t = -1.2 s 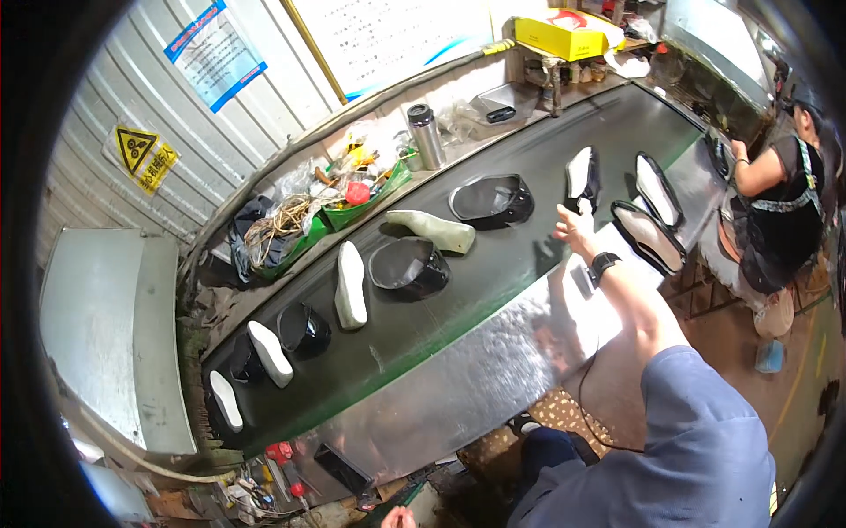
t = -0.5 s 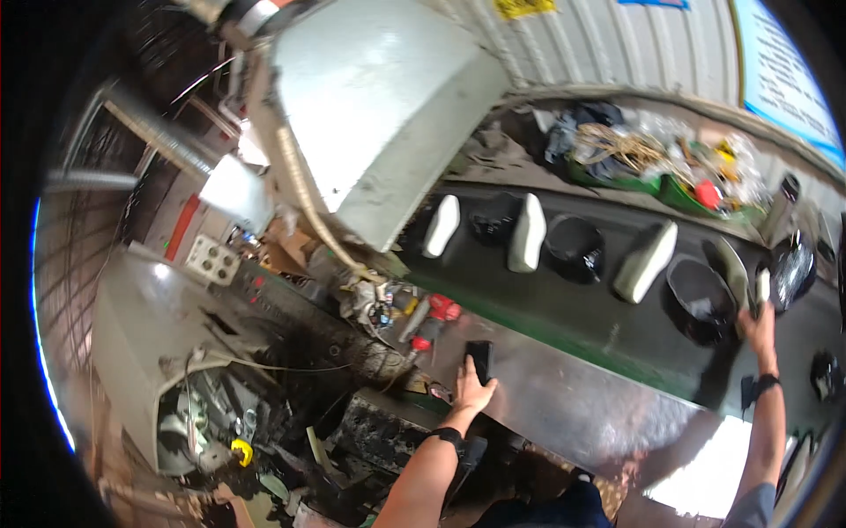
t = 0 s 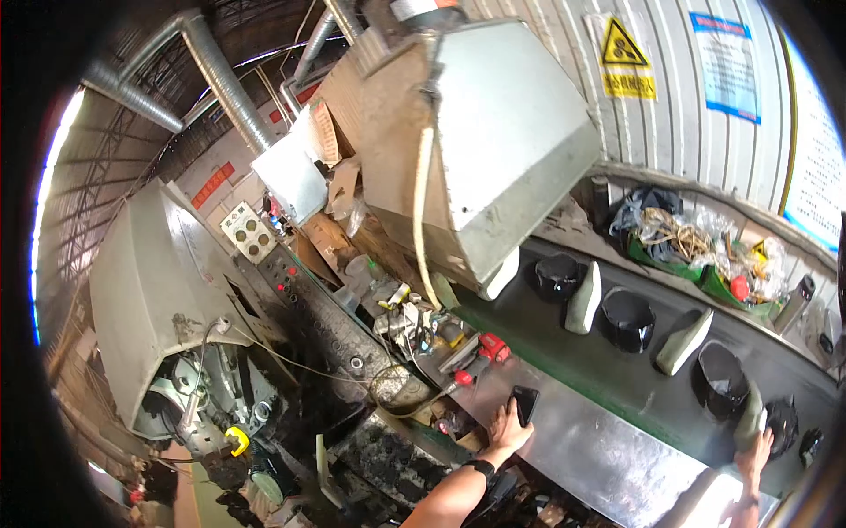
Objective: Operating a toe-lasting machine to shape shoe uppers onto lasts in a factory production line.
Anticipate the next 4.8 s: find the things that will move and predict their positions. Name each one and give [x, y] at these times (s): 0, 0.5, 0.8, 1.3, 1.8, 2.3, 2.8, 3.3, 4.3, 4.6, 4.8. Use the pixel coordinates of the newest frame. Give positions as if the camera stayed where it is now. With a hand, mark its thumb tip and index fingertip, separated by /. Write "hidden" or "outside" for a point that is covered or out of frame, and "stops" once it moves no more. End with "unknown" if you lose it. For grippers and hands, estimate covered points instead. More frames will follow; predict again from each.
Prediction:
pale green shoe last: [751, 417] [617, 493] [600, 480] [624, 478] [599, 504] [593, 505] [525, 520] [347, 524] [293, 484] [295, 485] [303, 486]
glossy black shoe upper: [780, 425] [627, 515] [663, 488] [645, 517] [625, 482] [619, 487] [528, 496] [280, 496] [248, 459] [250, 458] [256, 458]
black shoe on a green last: hidden [257, 459] hidden hidden hidden hidden hidden [239, 444] hidden hidden hidden
left hand: [531, 423]/[511, 397] [637, 493]/[645, 506] [590, 505]/[603, 467] [630, 444]/[638, 465] [612, 432]/[607, 428] [609, 445]/[599, 435] [518, 437]/[509, 435] [255, 459]/[223, 457] [264, 477]/[273, 473] [267, 478]/[278, 471] [270, 477]/[281, 471]
right hand: [748, 433]/[762, 412] [649, 525]/[670, 510] outside outside [571, 527]/[624, 503] outside/[609, 500] [541, 486]/[549, 482] [336, 488]/[343, 482] [274, 453]/[284, 443] [273, 452]/[279, 448] [280, 453]/[284, 449]

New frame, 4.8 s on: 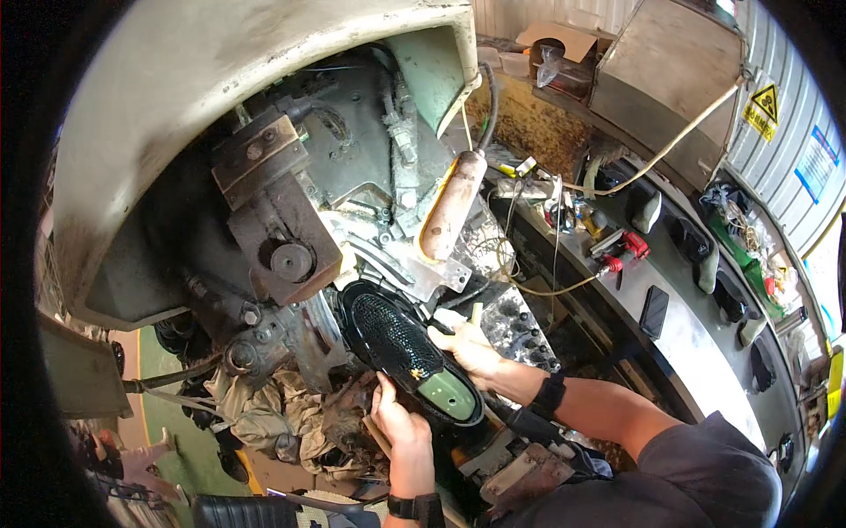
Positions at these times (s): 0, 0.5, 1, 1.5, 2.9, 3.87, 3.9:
left hand: [375, 374]/[388, 362] [379, 374]/[394, 368] [379, 376]/[392, 361] [376, 373]/[394, 356] [380, 375]/[394, 361] [445, 440]/[444, 431] [454, 443]/[449, 433]
right hand: [430, 329]/[425, 322] [431, 329]/[425, 318] [432, 335]/[423, 328] [436, 339]/[435, 326] [435, 331]/[434, 330] [545, 301]/[536, 305] [545, 304]/[536, 310]

